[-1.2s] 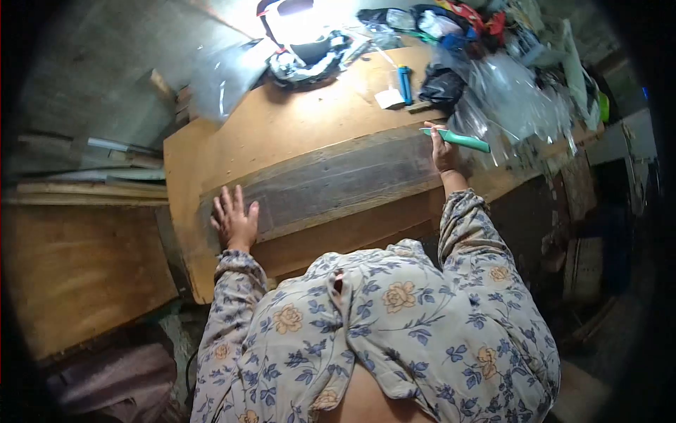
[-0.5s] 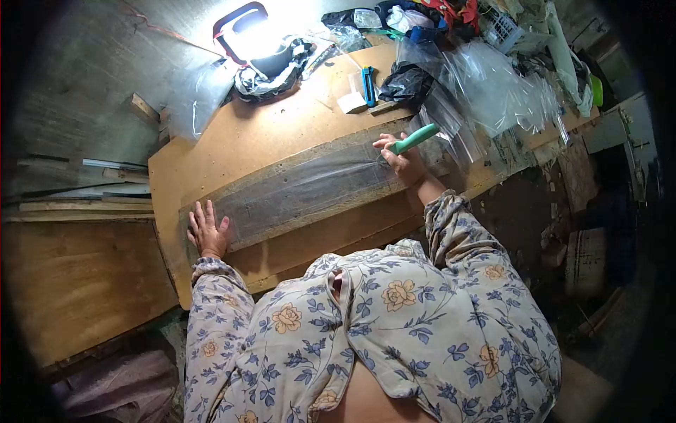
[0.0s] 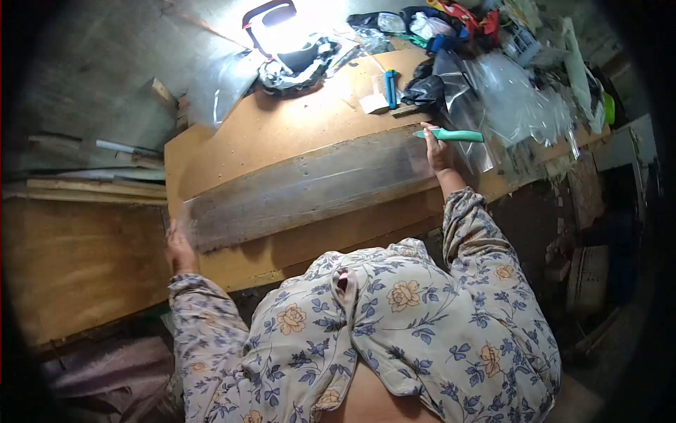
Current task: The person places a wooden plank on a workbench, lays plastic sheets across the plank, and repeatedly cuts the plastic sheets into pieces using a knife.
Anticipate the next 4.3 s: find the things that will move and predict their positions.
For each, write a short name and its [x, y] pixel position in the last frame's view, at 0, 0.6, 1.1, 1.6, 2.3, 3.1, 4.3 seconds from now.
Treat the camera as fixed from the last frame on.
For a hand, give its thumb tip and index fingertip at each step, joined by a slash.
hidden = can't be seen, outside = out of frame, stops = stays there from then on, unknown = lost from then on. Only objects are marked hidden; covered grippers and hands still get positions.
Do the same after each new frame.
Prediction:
green-handled knife: [451, 135] [414, 149] [406, 151] [405, 151] [440, 151] [441, 142] [407, 140]
long clear plastic sheet: [333, 182] [309, 189] [303, 189] [302, 189] [327, 183] [335, 181] [273, 197]
left hand: [181, 230]/[179, 220] [246, 207]/[239, 189] [232, 209]/[221, 193] [231, 207]/[220, 190] [231, 207]/[222, 190] [243, 214]/[240, 196] [126, 243]/[124, 246]
right hand: [426, 130]/[422, 127] [389, 143]/[388, 140] [378, 147]/[376, 144] [378, 146]/[376, 144] [415, 142]/[410, 141] [414, 139]/[413, 137] [383, 131]/[378, 127]

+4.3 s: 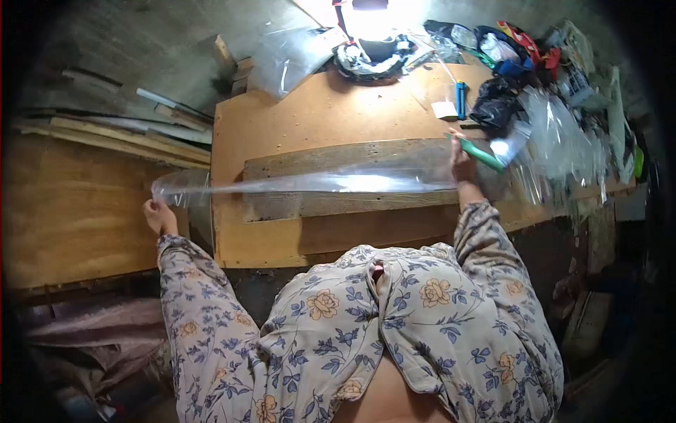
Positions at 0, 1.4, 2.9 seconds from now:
green-handled knife: [476, 152] [475, 162] [512, 160]
long clear plastic sheet: [343, 178] [366, 177] [401, 175]
left hand: [157, 197]/[154, 200] [290, 182]/[283, 162] [302, 187]/[294, 167]
right hand: [456, 138]/[452, 134] [453, 149]/[451, 146] [489, 151]/[483, 147]

